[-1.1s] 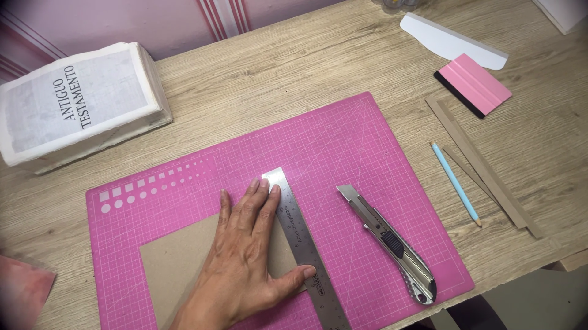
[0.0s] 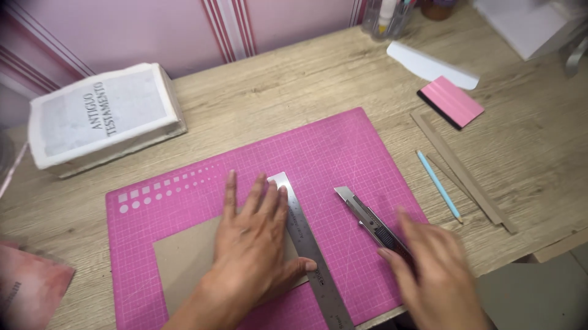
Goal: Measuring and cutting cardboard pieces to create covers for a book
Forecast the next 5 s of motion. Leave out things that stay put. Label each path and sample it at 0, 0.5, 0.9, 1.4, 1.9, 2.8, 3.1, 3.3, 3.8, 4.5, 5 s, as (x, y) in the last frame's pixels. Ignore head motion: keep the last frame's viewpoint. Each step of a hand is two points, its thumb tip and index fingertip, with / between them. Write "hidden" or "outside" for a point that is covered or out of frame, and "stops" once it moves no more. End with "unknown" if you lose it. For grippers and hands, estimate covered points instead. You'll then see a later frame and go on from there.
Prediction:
steel ruler: (311, 257) (310, 261) (310, 265) (311, 271) (317, 277) (314, 272) (315, 273) (313, 274) (314, 271) (315, 273) (310, 266)
metal utility knife: (379, 233) (336, 226) (306, 228) (324, 286) (381, 312) (309, 257) outside (366, 308) (298, 239) outside (386, 236)
left hand: (323, 264)/(287, 188) (318, 268)/(284, 187) (316, 267)/(289, 187) (316, 269)/(285, 189) (317, 273)/(285, 186) (317, 269)/(286, 188) (316, 269)/(283, 185) (316, 272)/(284, 185) (315, 266)/(288, 187) (317, 271)/(285, 188) (310, 267)/(305, 200)
right hand: (384, 258)/(399, 214) (335, 235)/(336, 201) (306, 237)/(308, 191) (335, 298)/(331, 246) (380, 314)/(376, 255) (321, 264)/(317, 216) outside/(362, 309) (368, 308)/(365, 248) (306, 235)/(309, 189) outside/(372, 308) (382, 243)/(389, 207)

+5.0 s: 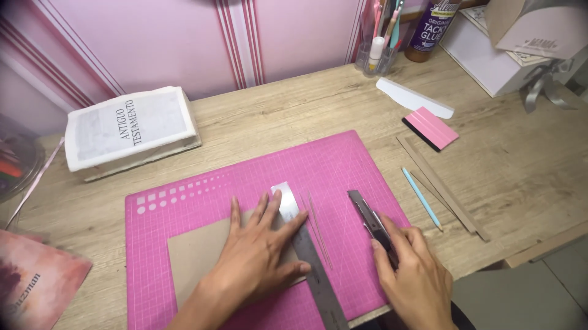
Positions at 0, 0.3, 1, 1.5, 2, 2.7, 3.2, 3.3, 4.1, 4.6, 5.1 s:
steel ruler: (311, 266) (302, 258) (299, 268) (299, 268) (299, 268) (299, 268) (286, 262) (287, 260) (378, 258) stops
metal utility knife: (377, 231) (392, 240) stops
pair of rectangular cardboard covers: (235, 261) (231, 263) (236, 265) (230, 271) (230, 271) (230, 271) (225, 278) (229, 280) (246, 218) (252, 206) (255, 208)
thin cardboard slivers: (317, 231) (317, 231) (322, 215) (313, 222) (303, 221) (450, 187) stops
left hand: (311, 267)/(307, 208) (302, 270)/(297, 216) (283, 217)/(274, 202) (295, 197)/(286, 197) (308, 166)/(299, 152) (348, 168)/(377, 149) (215, 292)/(200, 228) (218, 286)/(200, 235) (228, 243)/(203, 211) (249, 218)/(225, 204) (253, 221)/(227, 210)
right hand: (374, 247)/(380, 216) (317, 269)/(314, 228) (332, 240)/(337, 209) (327, 234)/(327, 208) (319, 231)/(326, 233) (400, 221)/(398, 204) (317, 294)/(302, 272) (310, 303)/(290, 278) (272, 214)/(283, 199) (275, 200)/(283, 198) (275, 200)/(283, 200)

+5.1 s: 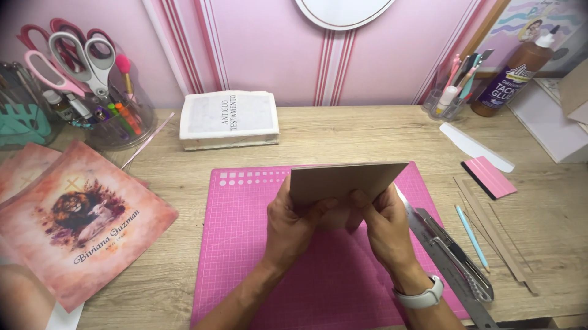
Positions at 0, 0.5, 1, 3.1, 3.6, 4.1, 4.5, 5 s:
pair of rectangular cardboard covers: (344, 192) (340, 191) (331, 188) (238, 112) stops
L-shaped cardboard piece: hidden hidden hidden outside (82, 318) (227, 288) (323, 269) (306, 269)
left hand: (339, 203)/(319, 189) (330, 200)/(316, 181) (322, 191)/(310, 176) unknown
right hand: (355, 194)/(361, 196) (354, 192)/(362, 189) (347, 197)/(353, 179) (270, 106)/(285, 102) (332, 181)/(320, 157) (420, 263)/(407, 231) (402, 284)/(399, 258) (389, 292)/(387, 261)

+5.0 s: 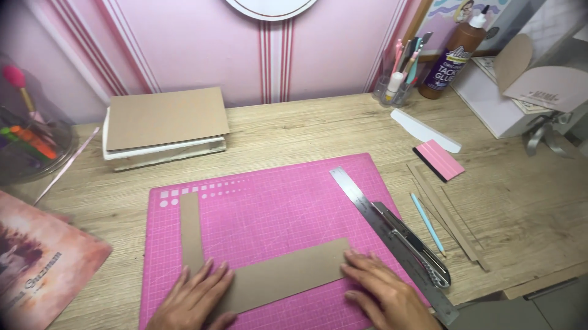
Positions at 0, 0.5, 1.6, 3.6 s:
steel ruler: (388, 236) (388, 236) (380, 219) (343, 188)
L-shaped cardboard piece: (262, 282) (250, 285) (265, 273) (262, 276)
light blue pencil: (428, 224) (428, 224) (406, 252) hidden
left hand: (236, 320)/(231, 270) (221, 326)/(198, 259) (257, 304)/(242, 263) (323, 241)/(330, 224)
right hand: (347, 295)/(342, 263) (406, 251)/(399, 234) (386, 252)/(391, 240) unknown

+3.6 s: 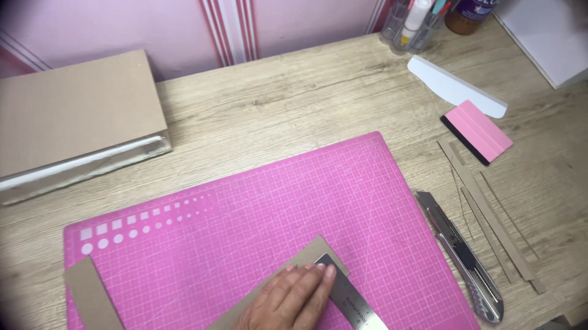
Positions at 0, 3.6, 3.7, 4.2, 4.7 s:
steel ruler: (360, 313) hidden (352, 184) (232, 119) (316, 155)
pair of rectangular cardboard covers: (73, 112) (73, 112) (69, 112) (183, 106) (236, 134)
light blue pencil: hidden hidden (426, 228) (295, 150) (374, 165)
left hand: (324, 307)/(332, 273) (100, 204)/(117, 200) (38, 157)/outside (161, 154)/(151, 131) (126, 102)/(103, 70)

